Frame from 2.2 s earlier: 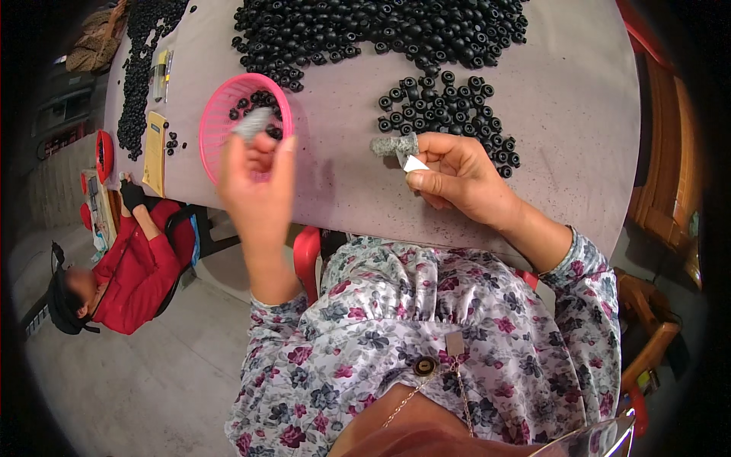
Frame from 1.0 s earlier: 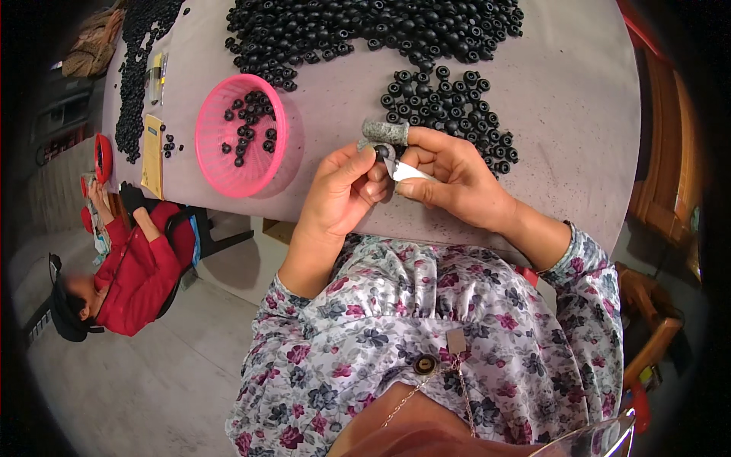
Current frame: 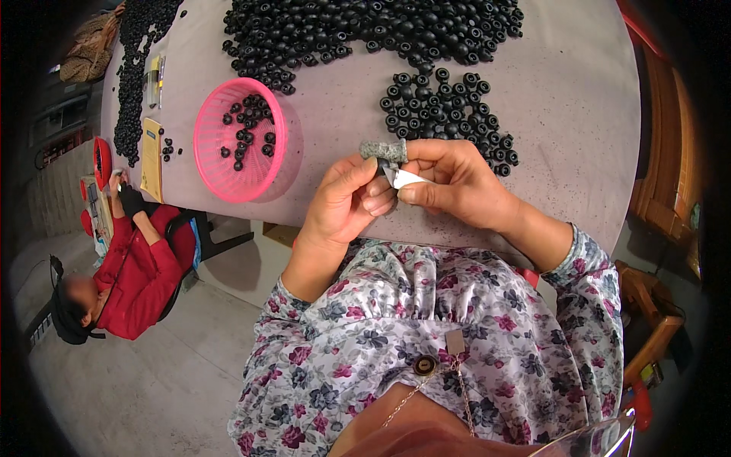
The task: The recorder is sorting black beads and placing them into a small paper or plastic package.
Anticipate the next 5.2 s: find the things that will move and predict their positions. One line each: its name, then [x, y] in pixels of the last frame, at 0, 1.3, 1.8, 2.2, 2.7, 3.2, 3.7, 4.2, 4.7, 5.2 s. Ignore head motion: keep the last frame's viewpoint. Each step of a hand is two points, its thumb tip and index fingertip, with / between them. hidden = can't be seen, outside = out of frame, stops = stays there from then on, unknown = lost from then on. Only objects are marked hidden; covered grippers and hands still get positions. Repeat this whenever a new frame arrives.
small white-handled trimming knife: [405, 178] [406, 177] [406, 178] [406, 178] [407, 173] [424, 135] [415, 150] [407, 191] [401, 207] [427, 134]
black round bead: [382, 163] [380, 162] [382, 162] [382, 161] [380, 185] hidden hidden hidden hidden hidden
left hand: [361, 156]/[380, 172] [360, 155]/[377, 171] [363, 154]/[374, 172] [363, 154]/[374, 172] [358, 172]/[375, 175] [339, 135]/[329, 124] [374, 127]/[376, 114] [377, 150]/[379, 135] [399, 171]/[399, 146] [376, 96]/[369, 90]
right hand: [405, 192]/[387, 175] [403, 194]/[386, 175] [402, 194]/[384, 173] [402, 195]/[384, 174] [403, 185]/[394, 176] [416, 143]/[404, 129] [408, 162]/[394, 139] [404, 210]/[371, 170] [397, 225]/[365, 165] [420, 142]/[404, 105]

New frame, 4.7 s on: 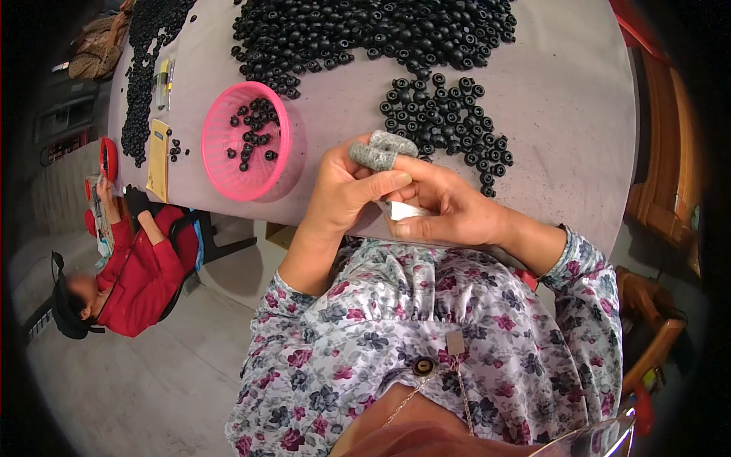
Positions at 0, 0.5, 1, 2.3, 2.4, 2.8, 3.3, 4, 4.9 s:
small white-handled trimming knife: [403, 211] [429, 141] [424, 139] [425, 152] [429, 155] [418, 157] [406, 167] stops
black round bead: hidden hidden hidden [386, 109] [385, 109] [380, 136] [385, 148] stops
left hand: [401, 177]/[402, 152] [380, 104]/[374, 99] [381, 119]/[371, 114] [381, 111]/[370, 106] [381, 113]/[369, 109] [368, 128]/[375, 137] [364, 137]/[378, 155] [366, 141]/[378, 164] [367, 145]/[382, 165]
right hand: [399, 228]/[369, 170] [422, 148]/[407, 113] [418, 147]/[404, 121] [422, 137]/[402, 124] [428, 132]/[402, 118] [415, 147]/[404, 132] [407, 172]/[397, 150] [406, 171]/[391, 162] [405, 174]/[389, 164]

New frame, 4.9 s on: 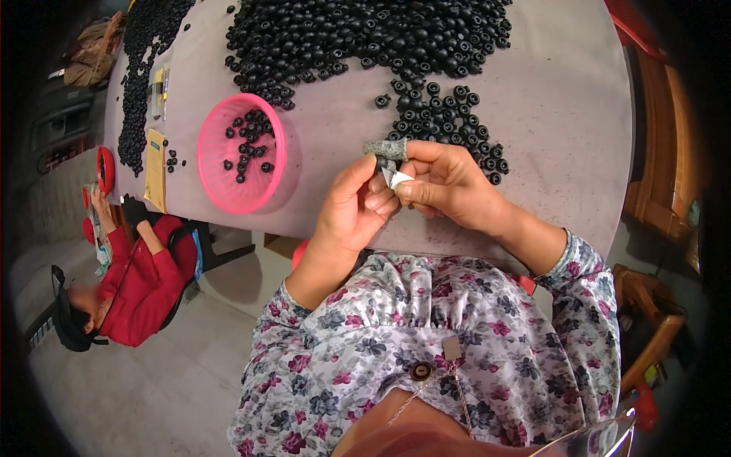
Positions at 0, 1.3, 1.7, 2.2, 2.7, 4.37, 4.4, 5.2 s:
black round bead: [382, 161] [384, 168] [384, 168] [383, 169] [382, 170] [384, 173] [384, 173] [379, 184]
left hand: [362, 154]/[377, 174] [364, 160]/[379, 179] [364, 161]/[380, 180] [364, 160]/[384, 176] [365, 163]/[378, 187] [367, 161]/[375, 189] [368, 160]/[376, 188] [359, 178]/[383, 186]

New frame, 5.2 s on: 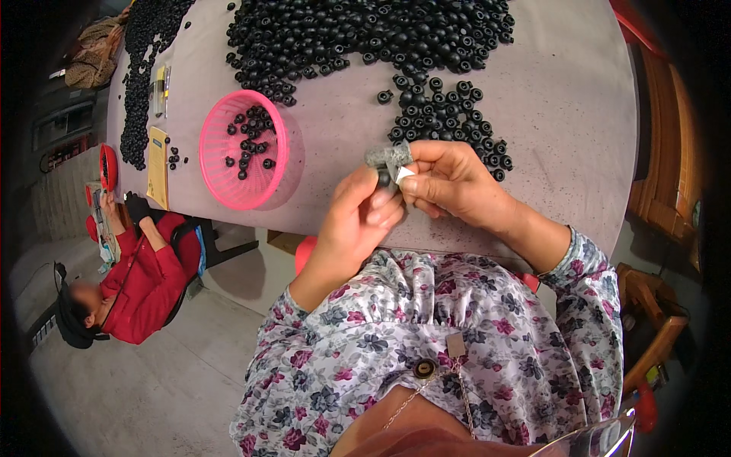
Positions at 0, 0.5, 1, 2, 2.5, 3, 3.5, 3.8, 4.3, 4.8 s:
small white-handled trimming knife: [404, 174] [435, 148] [422, 145] [404, 181] [405, 187] [404, 185] [406, 183] [406, 186] stops
black round bead: hidden [413, 185] [415, 191] [381, 172] stops
left hand: [363, 171]/[386, 180] [310, 160]/[298, 141] [415, 198]/[403, 190] [370, 169]/[384, 167] [365, 166]/[383, 180] [364, 166]/[388, 170] [368, 167]/[391, 173] [365, 167]/[389, 170] stops
right hand: [404, 178]/[390, 175] [424, 133]/[410, 126] [418, 146]/[410, 144] [403, 190]/[386, 175] [402, 197]/[397, 191] [404, 193]/[394, 187] [406, 190]/[394, 186] [406, 193]/[392, 186] [403, 193]/[397, 197] [403, 196]/[389, 187]

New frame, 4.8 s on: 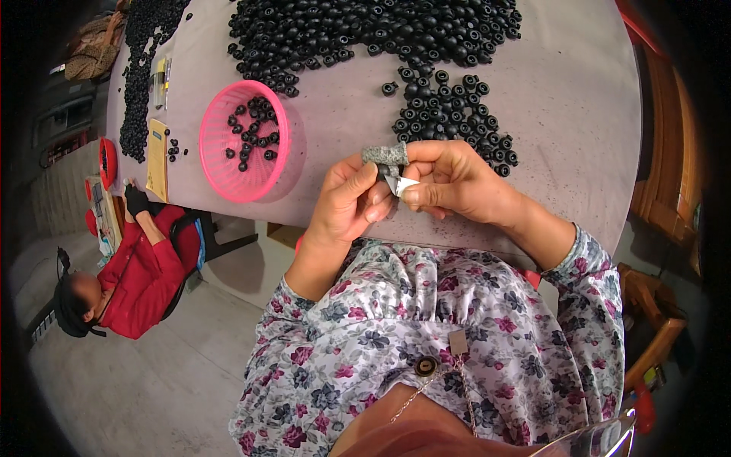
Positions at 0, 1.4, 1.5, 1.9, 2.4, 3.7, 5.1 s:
small white-handled trimming knife: [405, 184] [408, 186] [408, 186] [408, 186] [408, 186] [426, 141] [433, 128]
left hand: [363, 162]/[389, 165] [366, 166]/[390, 170] [367, 167]/[391, 171] [367, 167]/[391, 172] [368, 167]/[392, 171] [412, 185]/[402, 171] [451, 208]/[442, 195]
right hand: [405, 191]/[391, 182] [408, 194]/[391, 185] [409, 194]/[390, 185] [410, 194]/[389, 183] [409, 194]/[392, 187] [422, 143]/[419, 147] [428, 131]/[427, 134]

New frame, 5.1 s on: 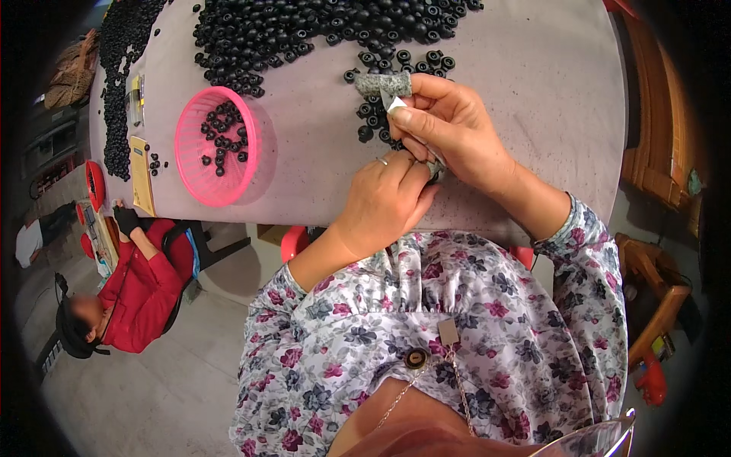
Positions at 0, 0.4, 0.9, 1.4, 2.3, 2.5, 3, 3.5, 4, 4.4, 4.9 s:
small white-handled trimming knife: [400, 109] [396, 107] [383, 170] [386, 167] [389, 167] [390, 162] [390, 168] stops
black round bead: [434, 179] [434, 176] [354, 155] [362, 156] [364, 159] [373, 165] [365, 158] stops
left hand: [433, 190]/[421, 178] [427, 184]/[421, 175] [336, 154]/[357, 156] [342, 153]/[362, 162] [347, 157]/[377, 163] [354, 154]/[377, 176] [345, 150]/[361, 175] [347, 155]/[372, 163] [350, 155]/[377, 165] [346, 153]/[374, 162] [346, 156]/[372, 170]
right hand: [395, 112]/[394, 116] [394, 113]/[394, 120] [382, 179]/[374, 165] [385, 177]/[378, 170] [388, 178]/[377, 171] [391, 174]/[378, 168] [389, 179]/[370, 167] stops

